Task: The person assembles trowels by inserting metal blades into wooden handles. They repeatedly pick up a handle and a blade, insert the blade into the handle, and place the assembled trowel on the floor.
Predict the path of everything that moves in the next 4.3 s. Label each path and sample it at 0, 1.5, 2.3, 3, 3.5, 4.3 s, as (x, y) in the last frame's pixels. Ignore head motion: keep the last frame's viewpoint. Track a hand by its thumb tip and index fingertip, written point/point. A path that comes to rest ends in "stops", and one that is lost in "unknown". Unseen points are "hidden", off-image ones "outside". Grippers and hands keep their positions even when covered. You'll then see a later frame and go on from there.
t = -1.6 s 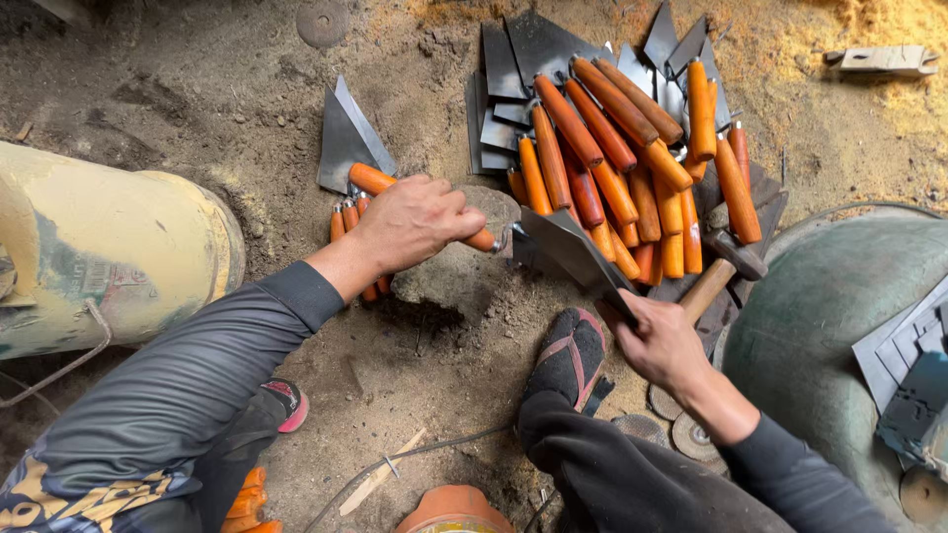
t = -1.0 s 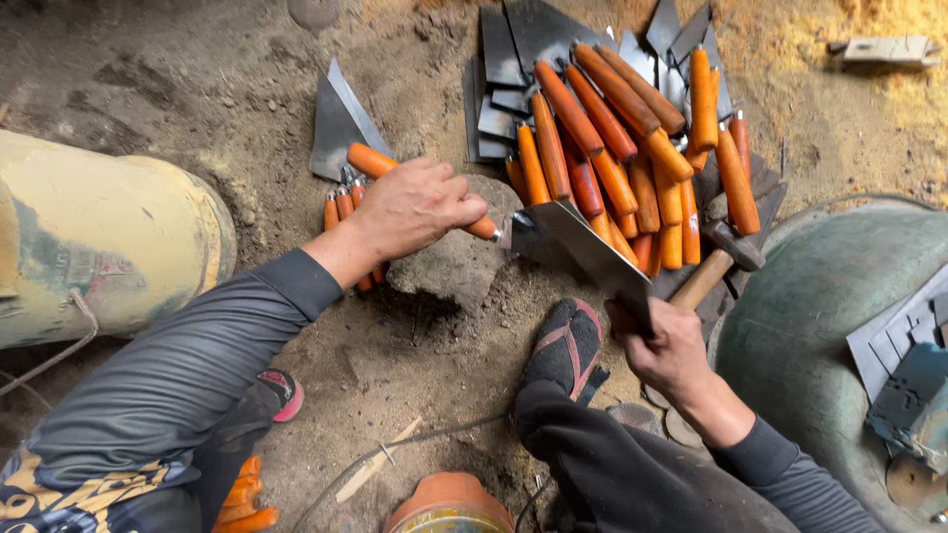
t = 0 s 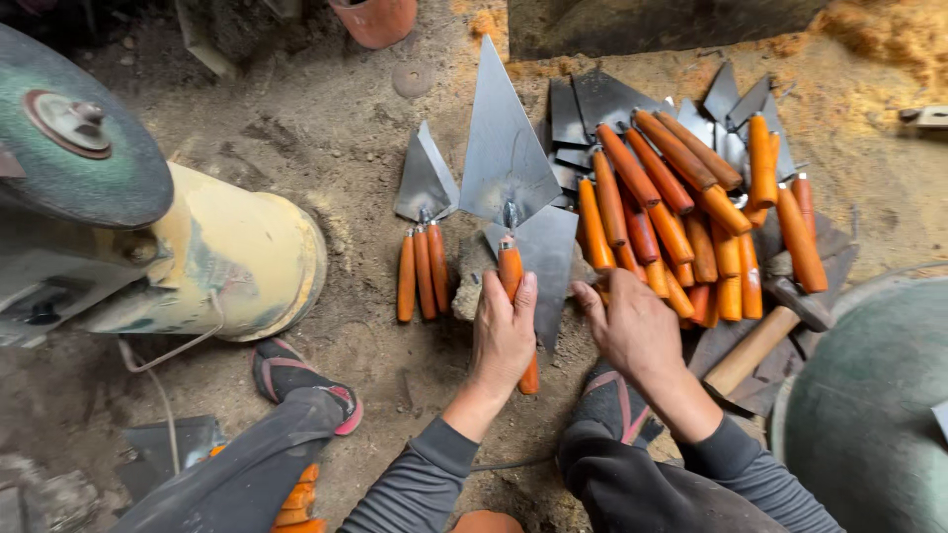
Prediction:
loose metal trowel blade: (545, 264) (545, 264) (545, 264) (545, 264) (545, 264) (598, 234)
trowel with orange handle: (508, 230) (622, 211) (648, 179) (563, 241) (397, 203) (411, 214)
left hand: (534, 279)/(518, 285) (516, 287)/(513, 274) (546, 286)/(547, 282) (532, 290)/(544, 283) (410, 220)/(385, 220) (476, 129)/(460, 117)
right hand: (580, 290)/(613, 296) (575, 277)/(583, 272) (588, 230)/(592, 235) (559, 295)/(558, 317) (513, 324)/(546, 269) (629, 287)/(606, 269)

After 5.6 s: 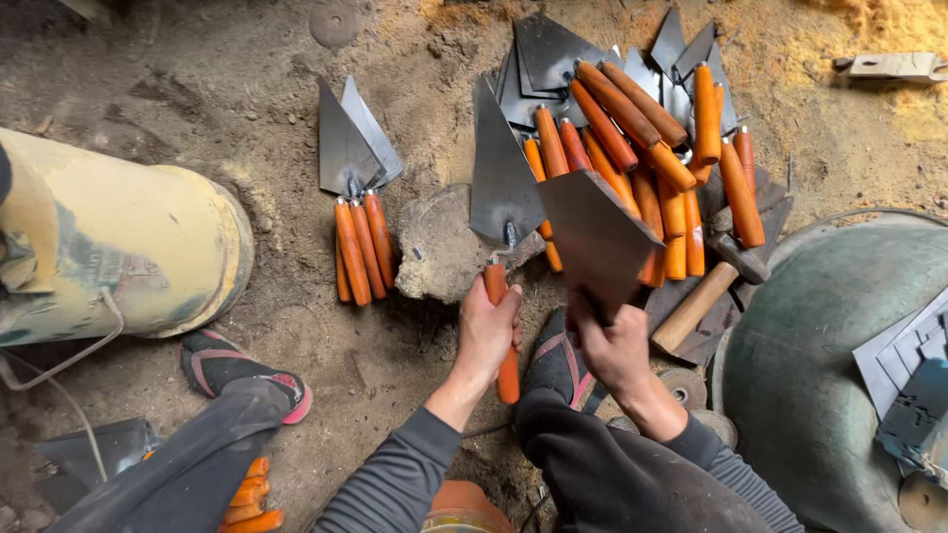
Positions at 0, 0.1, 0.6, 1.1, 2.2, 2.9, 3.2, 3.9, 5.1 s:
loose metal trowel blade: (597, 237) (618, 251) (535, 269) (555, 259) (617, 229) (573, 249) (580, 252) (675, 240) (561, 221)
trowel with red-orange handle: (495, 264) (497, 276) (476, 246) (475, 246) (444, 223) (435, 205) (330, 178) (351, 203) (351, 203)
trowel with brown handle: (582, 70) (582, 70) (582, 70) (582, 70) (582, 70) (582, 70) (582, 70) (585, 69) (495, 240)
left hand: (520, 293)/(509, 294) (507, 301)/(500, 292) (456, 243)/(446, 243) (458, 238)/(452, 239) (463, 253)/(442, 252) (461, 234)/(446, 237) (351, 195)/(335, 196) (620, 83)/(615, 66) (523, 271)/(512, 277)
right hand: (575, 306)/(571, 321) (589, 305)/(582, 325) (569, 309)/(574, 303) (583, 322)/(584, 310) (596, 303)/(595, 330) (567, 305)/(571, 335) (574, 309)/(576, 338) (638, 297)/(622, 319) (555, 287)/(551, 285)

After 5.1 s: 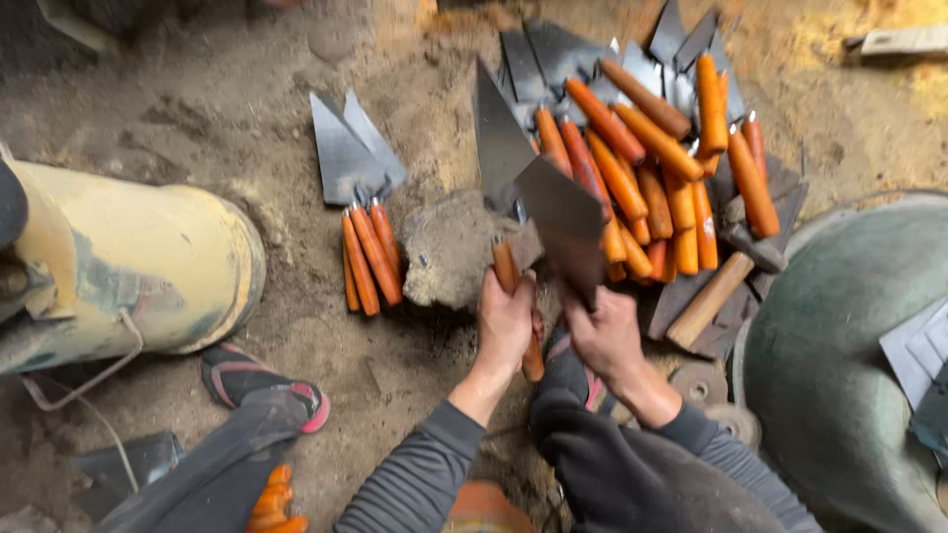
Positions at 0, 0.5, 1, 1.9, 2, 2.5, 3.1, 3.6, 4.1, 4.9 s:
loose metal trowel blade: (564, 222) (597, 256) (547, 265) (569, 265) (588, 270) (593, 270) (672, 238) (655, 240) (616, 254) (601, 262)
trowel with brown handle: (501, 244) (472, 256) (458, 259) (449, 245) (416, 219) (354, 205) (366, 209) stops
trowel with red-orange handle: (573, 87) (573, 87) (573, 87) (573, 87) (573, 87) (573, 87) (575, 93) (495, 129) (496, 247) (492, 260)
left hand: (529, 274)/(520, 281) (462, 285)/(451, 278) (430, 240)/(424, 243) (415, 245)/(416, 237) (391, 236)/(383, 217) (366, 212)/(347, 218) (631, 114)/(610, 112) (506, 172)/(472, 123) (521, 273)/(512, 284) (488, 295)/(477, 294)
right hand: (563, 289)/(559, 288) (587, 314)/(590, 330) (567, 316)/(566, 305) (587, 330)/(586, 326) (592, 332)/(593, 333) (596, 331)/(601, 339) (650, 298)/(643, 331) (632, 301)/(623, 330) (572, 287)/(573, 289) (588, 317)/(589, 328)

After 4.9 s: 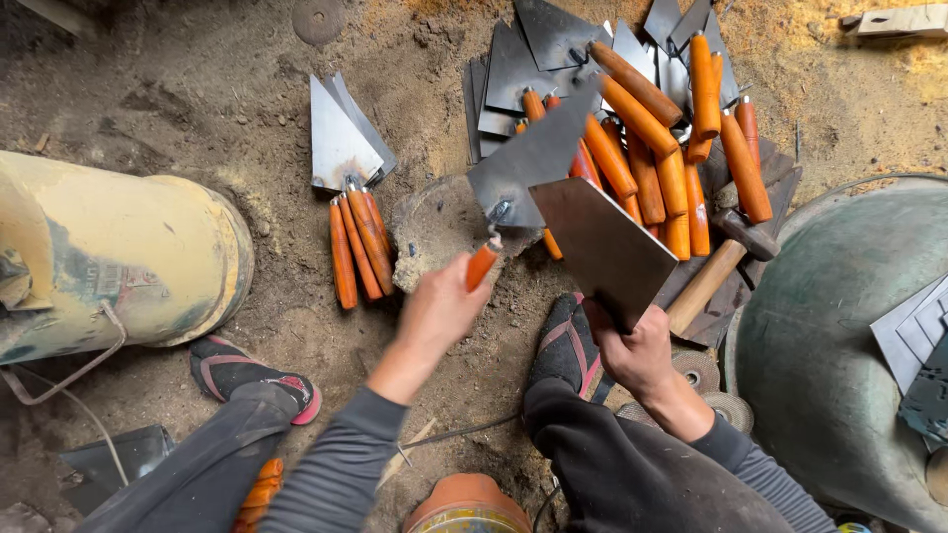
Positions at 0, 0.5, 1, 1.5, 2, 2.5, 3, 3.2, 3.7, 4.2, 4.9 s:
loose metal trowel blade: (604, 247) (551, 249) (549, 245) (548, 248) (636, 178) (674, 83) (707, 90) (692, 106) (589, 199) (527, 204) (592, 141)
trowel with red-orange handle: (490, 247) (466, 245) (467, 238) (457, 240) (310, 143) (341, 168) (344, 190) stops
trowel with orange-brown handle: (530, 98) (530, 98) (530, 98) (530, 98) (530, 98) (530, 98) (536, 88) (472, 71) (446, 207) (471, 221) (416, 206)
left hand: (486, 283)/(474, 282) (434, 233)/(428, 232) (431, 223)/(434, 223) (429, 215)/(426, 215) (327, 178)/(306, 172) (365, 168)/(337, 179) (550, 97)/(538, 106) (487, 79)/(486, 91) (476, 230)/(472, 242) (494, 242)/(491, 245) (422, 232)/(416, 227)
right hand: (591, 305)/(592, 316) (582, 312)/(577, 297) (590, 308)/(586, 291) (598, 319)/(598, 304) (678, 282)/(676, 262) (664, 166)/(665, 197) (682, 172)/(679, 205) (667, 194)/(661, 228) (550, 258)/(546, 262) (544, 270)/(542, 259) (558, 223)/(556, 259)

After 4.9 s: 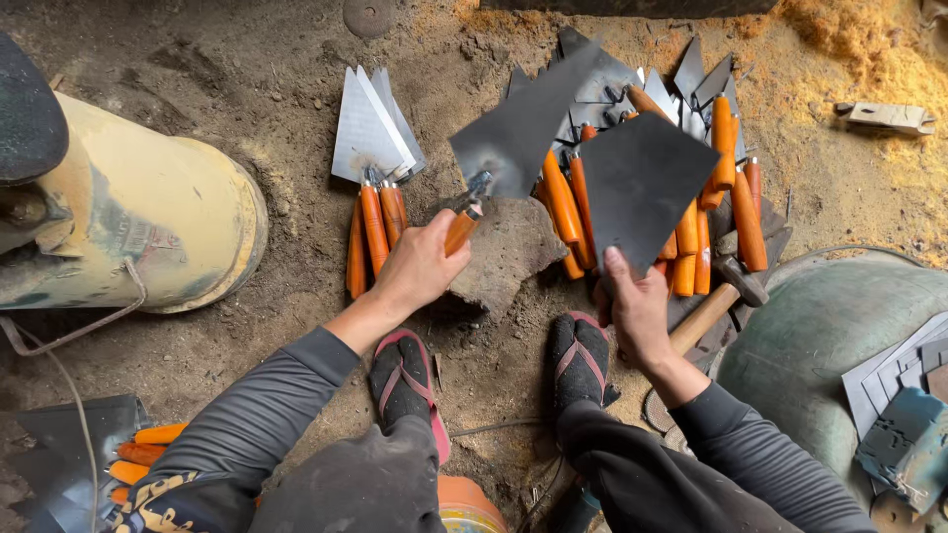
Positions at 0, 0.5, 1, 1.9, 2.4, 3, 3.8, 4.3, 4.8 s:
loose metal trowel blade: (644, 181) (560, 191) (530, 221) (530, 221) (534, 215) (561, 210) (796, 198) (714, 229) (595, 253)
trowel with orange-brown handle: (470, 215) (526, 187) (570, 184) (357, 169) (344, 202) (360, 202) stops
trowel with bright orange handle: (548, 157) (548, 157) (548, 157) (548, 157) (548, 157) (559, 159) (571, 161) (553, 178) (550, 257)
left hand: (471, 242)/(463, 235) (545, 225)/(531, 214) (438, 246)/(456, 253) (372, 184)/(358, 189) (360, 218)/(338, 205) (361, 224)/(343, 199) (576, 158)/(552, 162) (532, 195)/(524, 213) (562, 267)/(559, 274)
right hand: (607, 252)/(595, 287) (559, 246)/(537, 237) (537, 241)/(550, 242) (524, 279)/(555, 280) (513, 281)/(519, 307) (546, 306)/(530, 308) (753, 267)/(727, 286) (685, 280)/(663, 277) (602, 297)/(597, 300)

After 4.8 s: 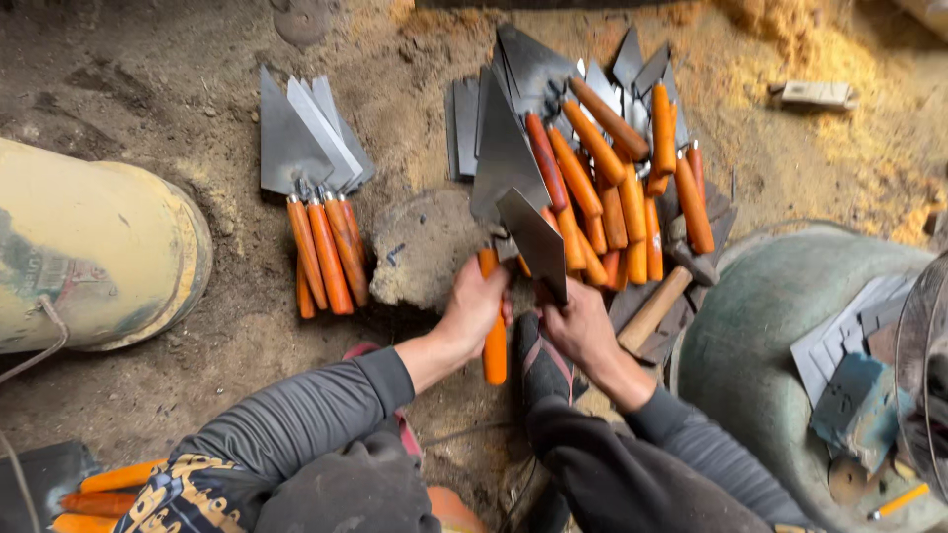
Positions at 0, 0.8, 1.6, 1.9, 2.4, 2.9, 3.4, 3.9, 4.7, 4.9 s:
loose metal trowel blade: (535, 241) (566, 242) (585, 247) (557, 238) (542, 254) (554, 231) (532, 258) (512, 267) (536, 240) (559, 237)
trowel with bright orange handle: (487, 249) (488, 240) (494, 245) (488, 249) (483, 261) (484, 256) (482, 268) (453, 255) (316, 193) (317, 191)
left hand: (506, 258)/(504, 266) (515, 253)/(512, 261) (516, 265)/(514, 270) (508, 267)/(506, 274) (506, 281)/(500, 293) (504, 282)/(503, 297) (506, 286)/(498, 298) (441, 278)/(433, 258) (329, 207)/(300, 194) (328, 204)/(292, 190)
right hand: (546, 284)/(543, 288) (566, 297)/(557, 296) (563, 296)/(553, 306) (558, 303)/(558, 304) (542, 305)/(547, 301) (550, 303)/(547, 305) (542, 313)/(543, 322) (545, 320)/(544, 310) (542, 295)/(545, 316) (561, 291)/(562, 315)

